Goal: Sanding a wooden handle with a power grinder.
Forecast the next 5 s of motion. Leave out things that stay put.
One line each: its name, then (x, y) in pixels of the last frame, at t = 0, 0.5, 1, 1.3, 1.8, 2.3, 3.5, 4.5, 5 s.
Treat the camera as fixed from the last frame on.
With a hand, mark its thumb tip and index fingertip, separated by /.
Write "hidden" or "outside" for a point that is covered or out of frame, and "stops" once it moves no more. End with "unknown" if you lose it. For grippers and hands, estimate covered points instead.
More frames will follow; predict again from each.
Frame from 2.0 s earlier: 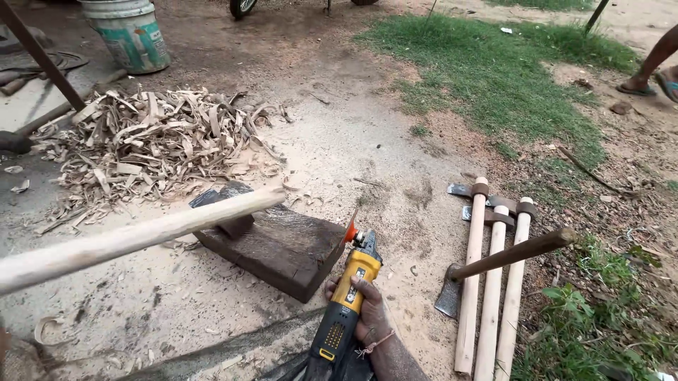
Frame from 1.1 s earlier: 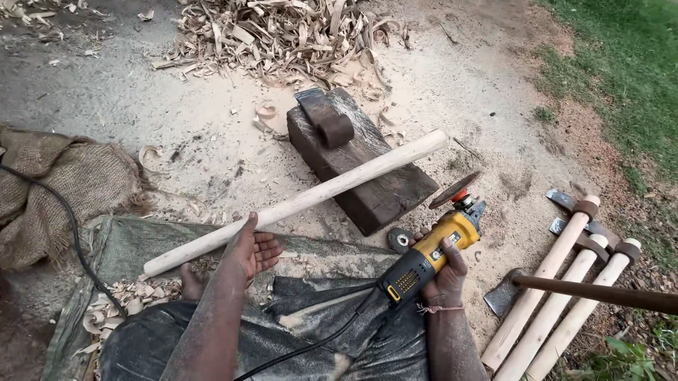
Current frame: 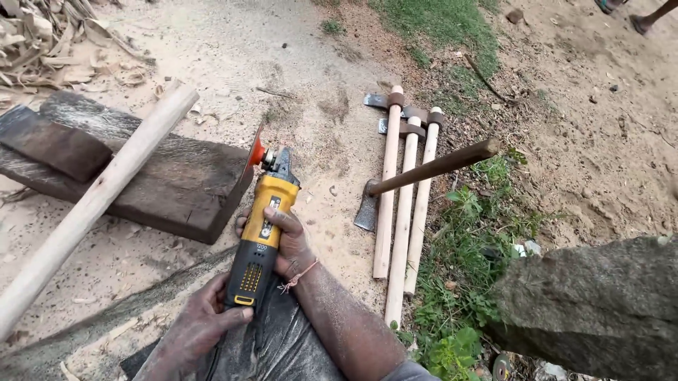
pale wooden handle: (93, 203) (93, 203) (93, 203) (82, 243) (43, 349) (62, 353) (60, 360) (59, 363) (49, 370)
yellow and black angle grinder: (265, 225) (269, 228) (272, 232) (307, 203) (335, 169) (213, 250) (240, 209) (215, 235) (221, 224)
left hand: (253, 311)/(247, 275) (255, 309)/(250, 276) (238, 315)/(234, 287) (93, 303)/(33, 284) outside/(35, 357) outside/(58, 358) outside/(81, 345) (98, 375)/(89, 345) (98, 370)/(87, 331)
right hand: (269, 212)/(252, 211) (267, 218)/(259, 204) (269, 223)/(262, 213) (308, 196)/(294, 194) (319, 181)/(318, 156) (227, 279)/(208, 227) (245, 241)/(233, 197) (230, 266)/(213, 222) (233, 256)/(217, 208)

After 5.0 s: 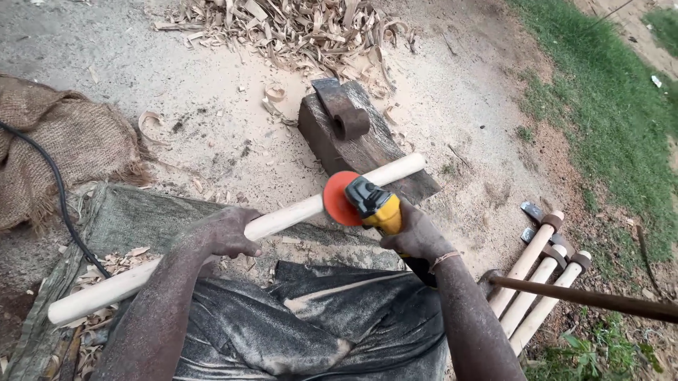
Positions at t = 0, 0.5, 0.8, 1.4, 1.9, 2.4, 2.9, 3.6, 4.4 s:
pale wooden handle: (248, 233) (247, 232) (245, 234) (239, 235) (240, 234) (235, 234) stops
yellow and black angle grinder: (388, 217) (387, 216) (425, 211) (422, 209) (428, 206) (413, 205) (399, 212) (425, 207) (353, 229)
right hand: (383, 244)/(389, 204) (381, 244)/(386, 212) (412, 231)/(424, 204) (410, 229)/(420, 202) (416, 226)/(429, 201) (402, 229)/(412, 201) (390, 242)/(394, 204) (410, 229)/(421, 202) (356, 258)/(358, 221)

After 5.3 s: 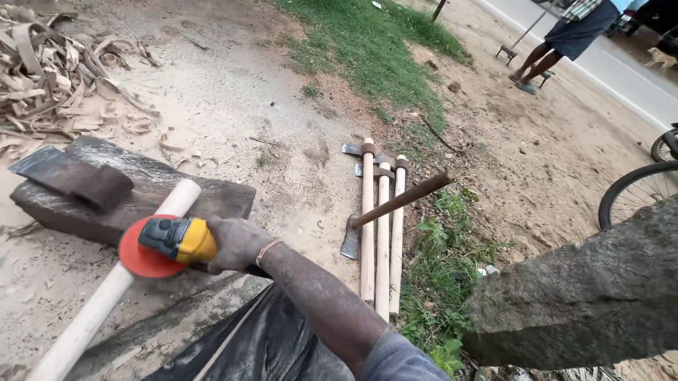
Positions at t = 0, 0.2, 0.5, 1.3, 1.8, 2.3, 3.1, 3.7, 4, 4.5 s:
pale wooden handle: (69, 347) (55, 359) outside outside outside (91, 339) (95, 334) (94, 337) outside outside
yellow and black angle grinder: (196, 241) (191, 256) (248, 192) (201, 260) (201, 245) (254, 204) (205, 256) (201, 268) (252, 209) (229, 227)
left hand: (109, 349)/(95, 330) (97, 365)/(74, 362) outside/(79, 352) (102, 372)/(84, 352) (98, 376)/(80, 354) (98, 360)/(92, 333) (111, 360)/(99, 339) (116, 363)/(98, 336) outside/(74, 380) outside/(81, 370)
right hand: (217, 272)/(213, 237) (214, 279)/(200, 239) (251, 220)/(247, 187) (214, 285)/(196, 247) (215, 272)/(199, 235) (251, 236)/(244, 195) (220, 282)/(202, 239) (217, 292)/(200, 253) (255, 240)/(246, 200) (242, 257)/(231, 217)

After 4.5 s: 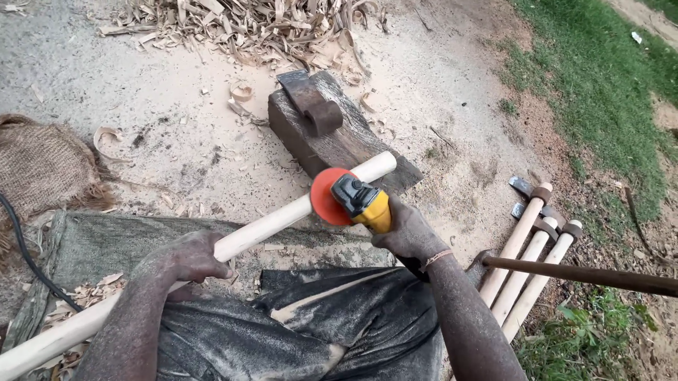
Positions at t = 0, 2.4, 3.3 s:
pale wooden handle: (210, 255) (237, 242) (208, 267)
yellow and black angle grinder: (376, 214) (399, 223) (396, 219)
left hand: (233, 277)/(224, 255) (246, 249)/(238, 232) (235, 280)/(231, 260)
right hand: (375, 244)/(380, 206) (392, 249)/(405, 221) (391, 247)/(402, 211)

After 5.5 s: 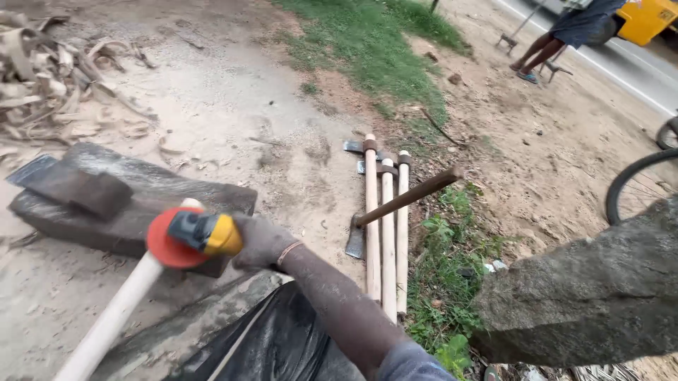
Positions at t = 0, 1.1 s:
pale wooden handle: (76, 365) outside
yellow and black angle grinder: (222, 235) (277, 209)
left hand: outside/(59, 356) (125, 376)/(114, 349)
right hand: (239, 263)/(237, 224) (274, 240)/(270, 206)

